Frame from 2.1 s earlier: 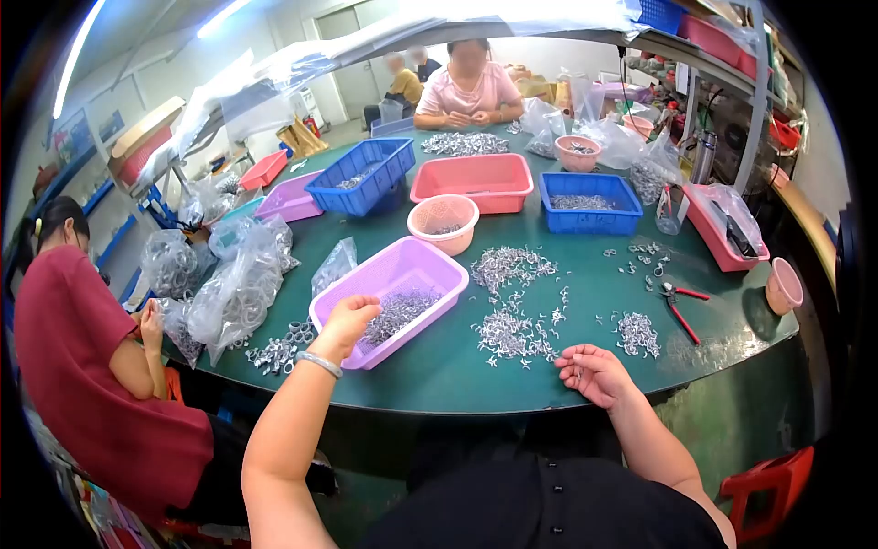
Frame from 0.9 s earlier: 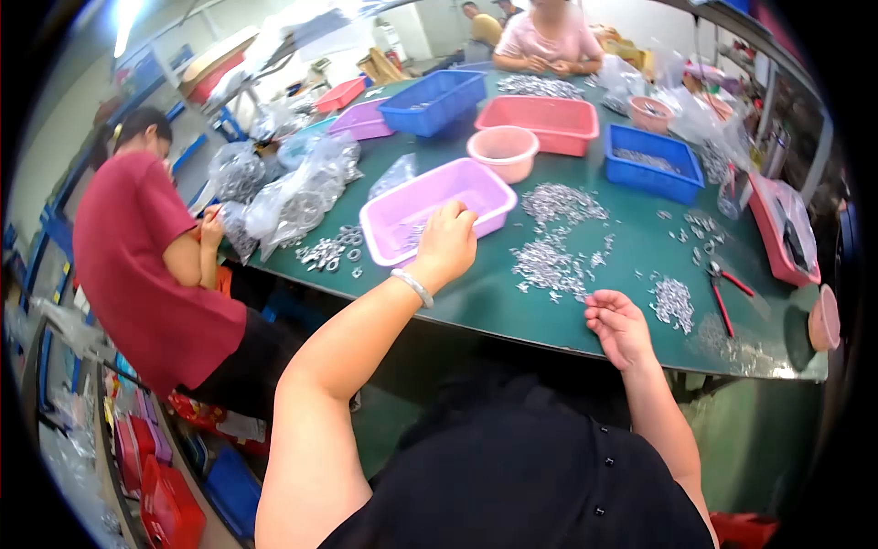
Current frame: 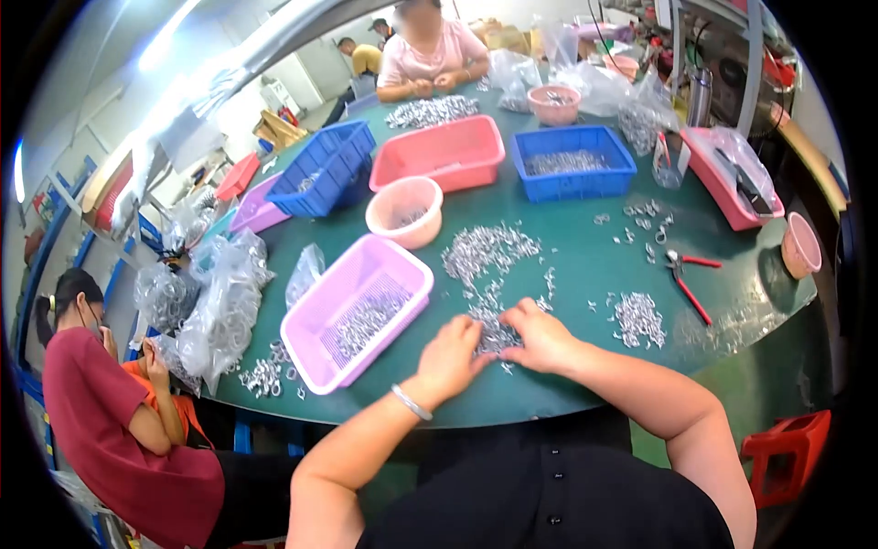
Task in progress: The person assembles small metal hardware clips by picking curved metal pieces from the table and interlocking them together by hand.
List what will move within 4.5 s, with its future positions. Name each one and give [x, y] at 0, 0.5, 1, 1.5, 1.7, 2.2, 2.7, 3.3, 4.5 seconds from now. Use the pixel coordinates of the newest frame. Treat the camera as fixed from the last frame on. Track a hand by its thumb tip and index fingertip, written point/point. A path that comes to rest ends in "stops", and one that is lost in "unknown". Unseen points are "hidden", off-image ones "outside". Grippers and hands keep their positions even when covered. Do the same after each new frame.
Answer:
handful of curved metal pieces: [495, 336] [493, 331] [492, 334] [497, 325] [499, 321] [506, 311] [503, 307] [500, 302] hidden
left hand: [490, 358]/[479, 325] [481, 341]/[482, 329] [479, 342]/[478, 330] [480, 340]/[481, 331] [478, 338]/[482, 328] [476, 342]/[477, 331] [474, 343]/[476, 332] [463, 305]/[465, 298] [477, 299]/[472, 297]
right hand: [506, 355]/[504, 321] [495, 335]/[491, 326] [494, 335]/[491, 325] [486, 333]/[483, 324] [490, 329]/[487, 321] [496, 316]/[494, 305] [484, 315]/[489, 306] [502, 274]/[488, 285] [484, 297]/[481, 299]

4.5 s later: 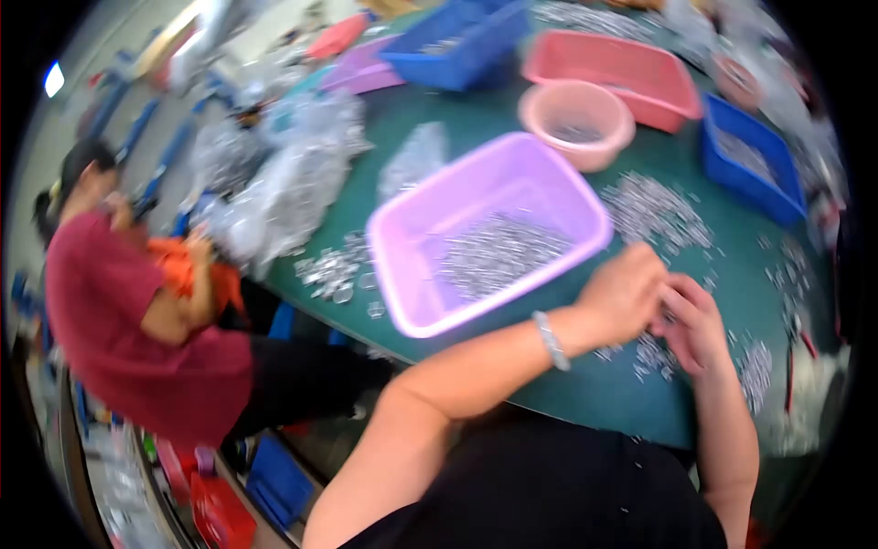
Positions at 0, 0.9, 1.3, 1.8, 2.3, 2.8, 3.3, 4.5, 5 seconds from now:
handful of curved metal pieces: hidden [674, 329] [674, 325] [674, 320] [670, 311] [662, 311] [665, 315] [670, 320] [673, 324]
left hand: [659, 288]/[655, 284] [654, 278]/[662, 283] [657, 285]/[662, 287] [650, 273]/[658, 278] [652, 286]/[657, 281] [653, 295]/[659, 292] [652, 299]/[662, 294] [649, 272]/[652, 280] [654, 278]/[657, 286]
right hand: [668, 291]/[658, 287] [669, 298]/[663, 302] [669, 297]/[664, 300] [675, 302]/[669, 290] [673, 307]/[661, 279] [668, 311]/[654, 277] [671, 312]/[655, 280] [674, 300]/[660, 284] [673, 291]/[664, 298]

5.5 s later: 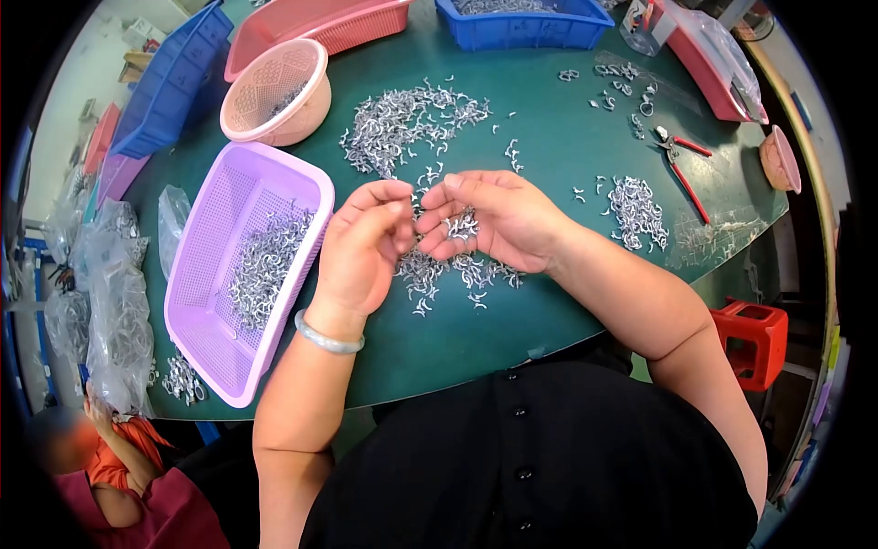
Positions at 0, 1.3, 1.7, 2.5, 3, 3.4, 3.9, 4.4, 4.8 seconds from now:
small curved metal clips: [414, 206] [416, 213] [393, 217] [418, 217] [433, 217] [407, 209] [423, 214] [438, 219] [422, 207]
left hand: [402, 208]/[407, 197] [408, 208]/[418, 217] [385, 203]/[393, 212] [443, 244]/[444, 231] [427, 218]/[431, 215] [392, 204]/[399, 213] [404, 214]/[412, 214] [430, 221]/[433, 218] [410, 207]/[417, 207]
right hand: [450, 177]/[434, 203] [447, 205]/[436, 207] [451, 189]/[437, 197] [455, 179]/[434, 188] [455, 179]/[436, 189] [454, 179]/[436, 191] [454, 179]/[435, 189] [450, 186]/[430, 198] [447, 189]/[428, 201]

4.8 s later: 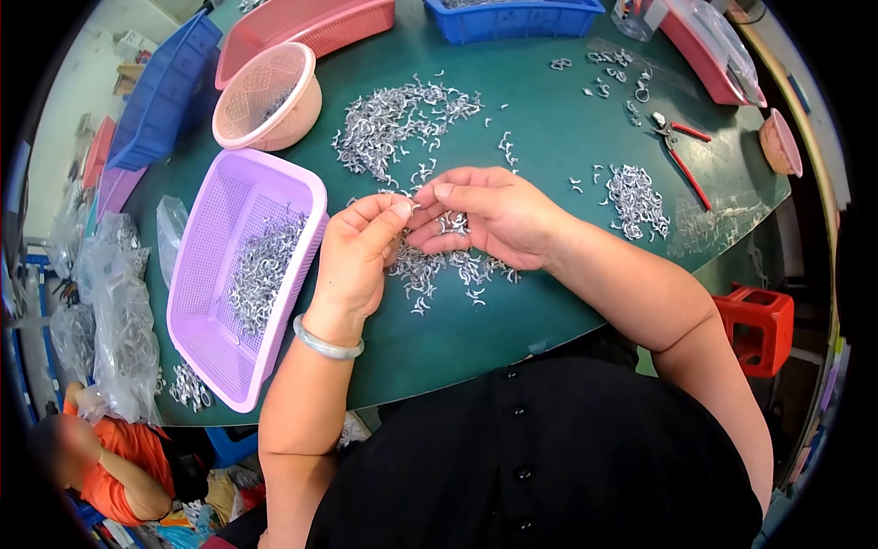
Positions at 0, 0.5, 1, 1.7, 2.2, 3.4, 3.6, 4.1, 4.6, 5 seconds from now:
left hand: [403, 207]/[409, 206] [395, 204]/[403, 209] [401, 214]/[410, 206] [417, 211]/[424, 217] [409, 204]/[410, 206] [432, 231]/[435, 218] [432, 233]/[439, 219] [411, 210]/[412, 206] [405, 209]/[412, 203] [413, 209]/[422, 217]
right hand: [438, 186]/[420, 200] [438, 193]/[428, 207] [441, 180]/[427, 195] [438, 183]/[423, 201] [442, 180]/[421, 196] [442, 182]/[422, 197] [440, 185]/[421, 203] [437, 187]/[429, 206] [434, 198]/[432, 209] [432, 211]/[429, 211]

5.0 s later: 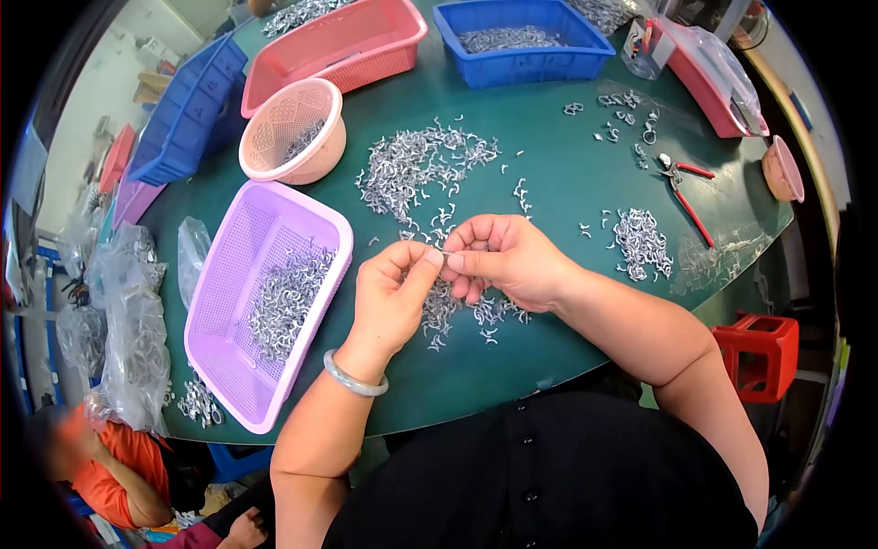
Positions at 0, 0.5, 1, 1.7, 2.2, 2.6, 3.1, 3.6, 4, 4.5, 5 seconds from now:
handful of curved metal pieces: [480, 263] [479, 248] [476, 250] [471, 264] [474, 261] [475, 259] [471, 268] [467, 278] [476, 282] [477, 275] [478, 267]
small curved metal clips: [446, 257] [441, 258] [407, 265] [423, 256] [434, 249] [405, 267] [418, 260] [431, 253] [440, 248] [445, 254] [442, 256]
left hand: [434, 254]/[443, 261] [428, 253]/[433, 259] [393, 253]/[405, 244] [451, 276]/[457, 261] [427, 250]/[436, 248] [398, 253]/[408, 248] [469, 273]/[463, 261] [455, 266]/[458, 258] [426, 251]/[438, 247] stops
right hand: [452, 256]/[449, 256] [454, 260]/[445, 253] [477, 201]/[452, 222] [468, 217]/[445, 243] [472, 211]/[441, 237] [474, 204]/[444, 235] [461, 230]/[425, 257] [462, 228]/[432, 258] [460, 237]/[444, 264] [454, 256]/[451, 259] [454, 260]/[448, 255]

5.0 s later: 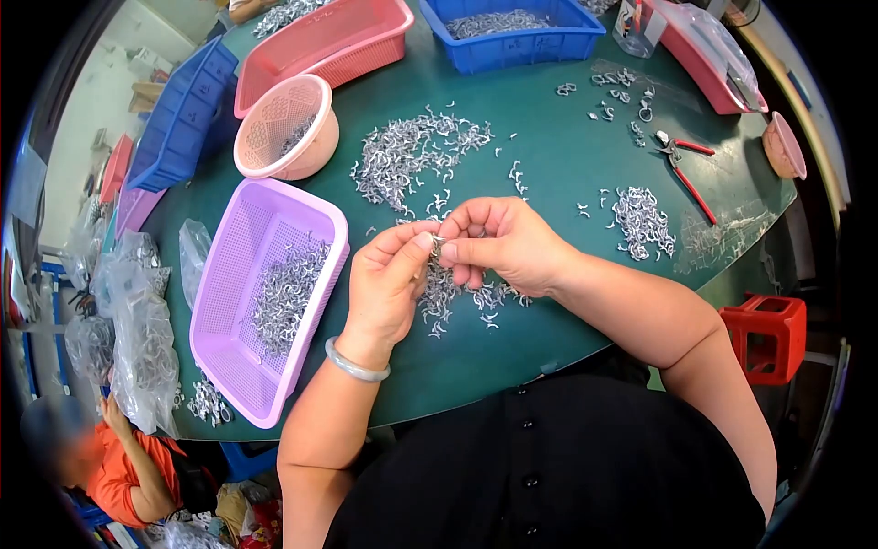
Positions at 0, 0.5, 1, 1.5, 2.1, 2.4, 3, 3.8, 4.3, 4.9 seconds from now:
small curved metal clips: [436, 242] [410, 237] hidden hidden [434, 238] [440, 240] [408, 267] [421, 253] [429, 244] [466, 269]
left hand: [424, 237]/[435, 228] [398, 234]/[409, 225] [450, 255]/[456, 244] [457, 256]/[457, 247] [425, 238]/[428, 244] [425, 240]/[433, 248] [404, 250]/[404, 250] [452, 249]/[455, 247] [420, 246]/[423, 240] [459, 272]/[462, 268]
right hand: [448, 245]/[442, 240] [463, 204]/[441, 219] [461, 205]/[434, 225] [459, 209]/[432, 230] [448, 228]/[442, 238] [449, 230]/[444, 237] [459, 197]/[438, 231] [459, 198]/[427, 245] [449, 219]/[442, 251] [471, 269]/[479, 280]

